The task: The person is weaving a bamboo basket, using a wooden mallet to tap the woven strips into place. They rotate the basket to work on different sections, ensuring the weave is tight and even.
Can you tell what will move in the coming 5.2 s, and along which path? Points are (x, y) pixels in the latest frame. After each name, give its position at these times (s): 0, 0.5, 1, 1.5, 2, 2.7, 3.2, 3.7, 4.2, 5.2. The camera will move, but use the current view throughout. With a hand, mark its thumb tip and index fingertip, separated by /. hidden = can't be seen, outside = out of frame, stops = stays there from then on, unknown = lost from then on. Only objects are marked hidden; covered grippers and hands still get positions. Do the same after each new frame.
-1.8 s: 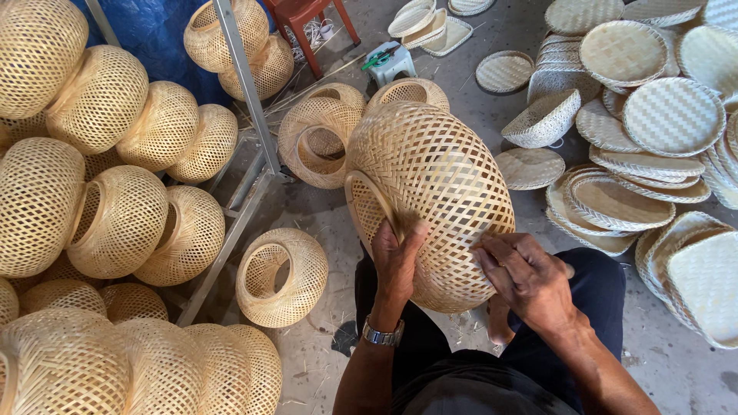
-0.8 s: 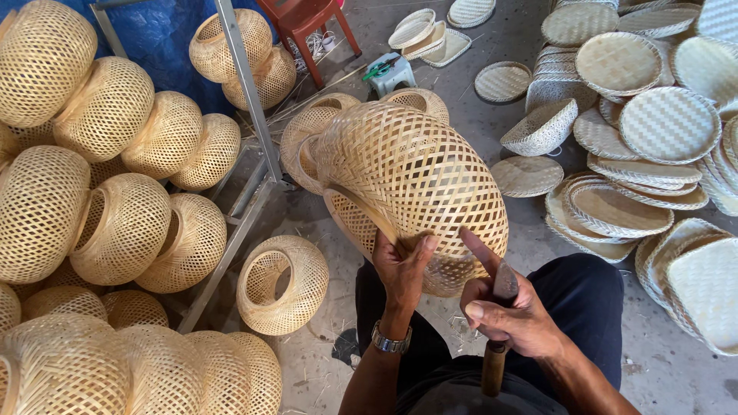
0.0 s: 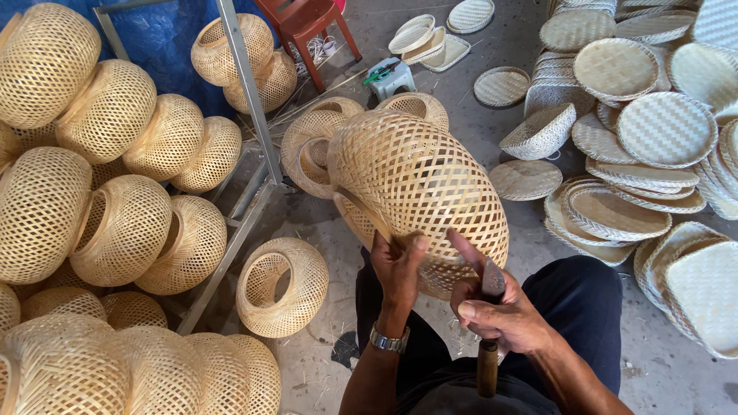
round woven bamboo basket: (420, 202) (431, 209) (433, 219) (431, 217) (438, 218) (430, 207) (429, 207) (429, 206) (439, 209) (428, 208)
knife with wooden handle: (490, 327) (538, 337) (521, 264) (514, 250) (513, 249) (507, 247) (502, 251) (504, 250) (548, 243) (546, 262)
left hand: (422, 240)/(404, 216) (389, 224)/(395, 206) (416, 229)/(412, 212) (421, 230)/(418, 214) (426, 223)/(428, 211) (431, 226)/(426, 212) (430, 222)/(425, 208) (423, 223)/(420, 203) (403, 215)/(410, 203) (399, 221)/(400, 201)
right hand: (464, 309)/(455, 238) (534, 285)/(513, 274) (496, 259)/(493, 245) (490, 250)/(482, 229) (484, 254)/(481, 229) (482, 250)/(484, 227) (476, 254)/(483, 224) (480, 255)/(481, 227) (505, 244)/(512, 224) (509, 233)/(516, 215)

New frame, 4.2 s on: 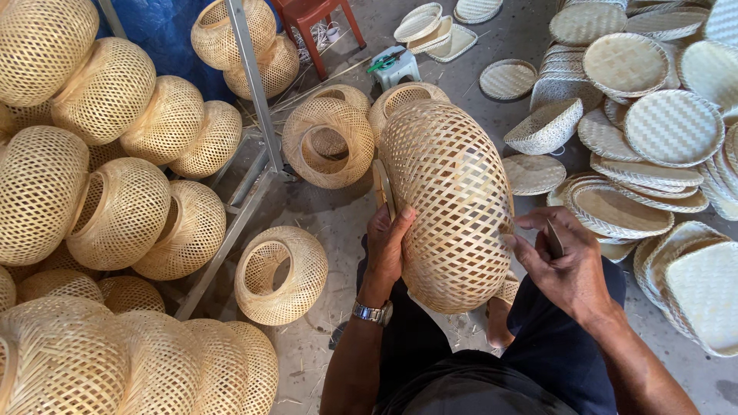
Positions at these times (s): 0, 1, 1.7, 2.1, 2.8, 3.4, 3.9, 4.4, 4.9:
round woven bamboo basket: (444, 205) (433, 203) (449, 189) (460, 187) (450, 193) (455, 211) (458, 219) (462, 207) (458, 193)
knife with wooden handle: (555, 243) (550, 262) (535, 252) (538, 255) (538, 254) (515, 253) (513, 259) (573, 261) (553, 268)
left hand: (407, 210)/(415, 198) (403, 216)/(404, 196) (359, 207)/(396, 193) (396, 178)/(415, 173) (408, 182)/(421, 180) (430, 179)/(435, 195) (438, 178)/(444, 194) (417, 179)/(426, 197) (411, 200)/(420, 203)
right hand: (511, 243)/(519, 223) (514, 231)/(522, 214) (516, 230)/(507, 217) (520, 235)/(513, 222) (505, 249)/(503, 230) (503, 270)/(483, 229) (508, 273)/(488, 234) (539, 239)/(537, 216) (539, 227)/(528, 216)

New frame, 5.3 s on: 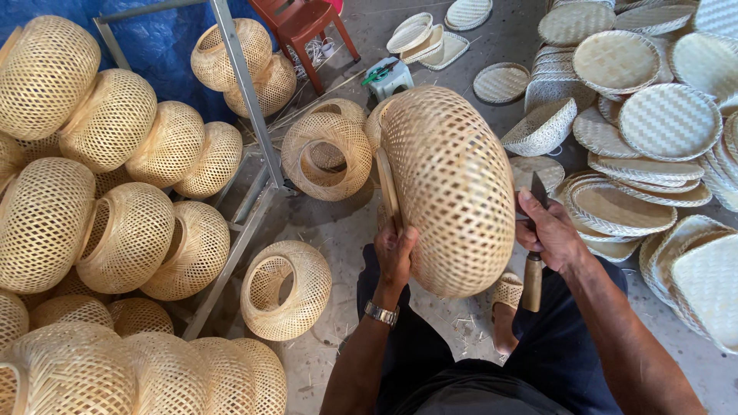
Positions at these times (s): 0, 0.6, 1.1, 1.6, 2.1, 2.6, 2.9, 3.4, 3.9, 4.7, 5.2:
round woven bamboo basket: (445, 191) (458, 193) (438, 196) (431, 190) (442, 198) (447, 208) (450, 214) (441, 214) (443, 212) (428, 204) (428, 202)
knife with wooden handle: (535, 242) (534, 246) (544, 255) (507, 278) (542, 236) (520, 247) (515, 248) (520, 243) (516, 244) (501, 256) (538, 264)
left hand: (409, 232)/(415, 222) (410, 189)/(424, 181) (417, 197)/(416, 187) (420, 207)/(416, 195) (413, 215)/(416, 202) (405, 217)/(412, 213) (405, 218)/(412, 218) (413, 222)/(416, 215) (416, 224)/(420, 213) (437, 220)/(428, 217) (435, 230)/(424, 222)
right hand: (525, 193)/(511, 215) (528, 209)/(519, 215) (508, 248)/(514, 229) (475, 272)/(476, 247) (498, 255)/(503, 218) (483, 276)/(479, 235) (482, 275)/(476, 233) (485, 276)/(480, 232) (483, 276)/(478, 231) (474, 278)/(466, 242) (503, 253)/(510, 219)

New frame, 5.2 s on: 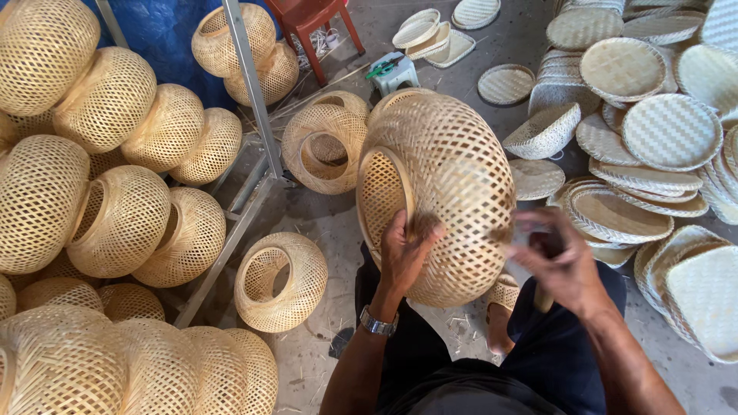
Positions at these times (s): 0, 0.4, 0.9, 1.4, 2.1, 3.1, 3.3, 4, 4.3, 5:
round woven bamboo basket: (436, 199) (420, 175) (374, 209) (372, 232) (414, 208) (416, 222) (419, 228) (431, 210) (410, 202) (375, 231)
knife with wooden handle: (545, 267) (524, 300) (503, 294) (489, 297) (534, 330) (537, 314) (521, 293) (558, 316) (536, 288) (509, 276)
left hand: (442, 228)/(430, 219) (455, 243)/(436, 221) (435, 254)/(415, 246) (378, 266)/(387, 241) (426, 225)/(429, 205) (467, 253)/(465, 240) (463, 247)/(464, 231) (435, 208)/(441, 202) (410, 205)/(420, 200) (405, 234)/(415, 222)
right hand: (510, 254)/(519, 220) (521, 247)/(498, 248) (468, 270)/(482, 227) (455, 286)/(467, 226) (561, 278)/(529, 275) (503, 261)/(521, 221) (502, 259)/(511, 224) (558, 260)/(544, 263) (519, 246)/(518, 242) (454, 260)/(460, 244)

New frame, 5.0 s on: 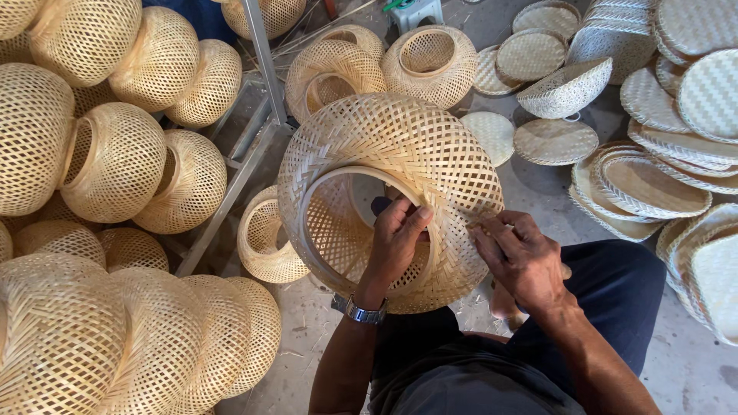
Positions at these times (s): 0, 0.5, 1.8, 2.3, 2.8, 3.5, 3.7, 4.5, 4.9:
round woven bamboo basket: (391, 203) (384, 198) (382, 187) (412, 198) (442, 209) (441, 195) (462, 197) (471, 194) (456, 198)
knife with wooden handle: (536, 263) (515, 267) (520, 310) (555, 250) (581, 265) (536, 316) (524, 322) (566, 280) (559, 276)
left hand: (425, 209)/(435, 196) (432, 225)/(438, 213) (427, 197)/(434, 186) (479, 234)/(478, 219) (468, 227)/(458, 194) (475, 201)/(477, 176) (453, 171)/(464, 167) (340, 236)/(364, 213) (340, 240)/(362, 215)
right hand: (475, 240)/(484, 223) (485, 239)/(502, 213) (502, 263)/(489, 270) (520, 220)/(544, 182) (533, 243)/(553, 186) (541, 269)/(522, 275) (521, 275)/(509, 286) (580, 256)/(563, 244) (548, 256)/(548, 230)

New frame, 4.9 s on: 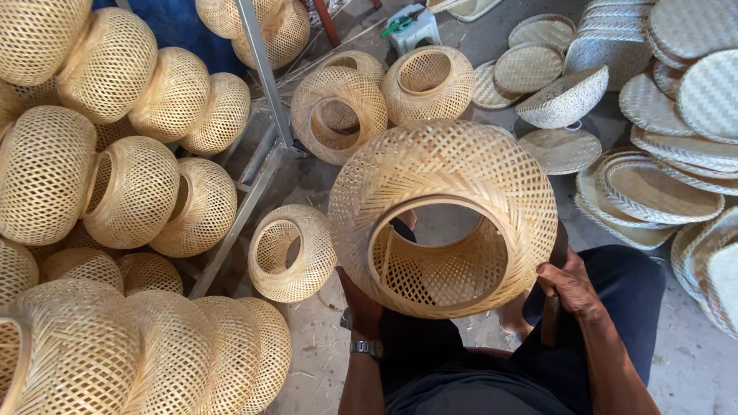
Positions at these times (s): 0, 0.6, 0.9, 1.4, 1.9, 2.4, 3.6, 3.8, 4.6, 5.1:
round woven bamboo basket: (443, 218) (449, 212) (449, 206) (452, 204) (430, 221) (417, 225) (367, 239) (364, 241) stops
knife with wooden handle: (553, 285) (554, 283) (552, 277) (552, 275) (555, 260) (545, 246) (484, 278) (479, 276) (475, 272) (493, 274)
left hand: (335, 268)/(356, 242) (347, 258)/(374, 241) (350, 257)/(368, 240) (353, 254)/(368, 239) (346, 297)/(359, 284) (374, 308)/(359, 280) (427, 268)/(419, 253) (425, 271)/(416, 252) (422, 277)/(415, 263) (426, 278)/(419, 259)
right hand: (538, 266)/(537, 241) (540, 265)/(541, 244) (540, 252)/(539, 245) (544, 245)/(540, 239) (532, 234)/(526, 218) (510, 231)/(508, 192) (476, 285)/(478, 243) (466, 283)/(479, 230) (459, 274)/(457, 233) (476, 265)/(482, 217)

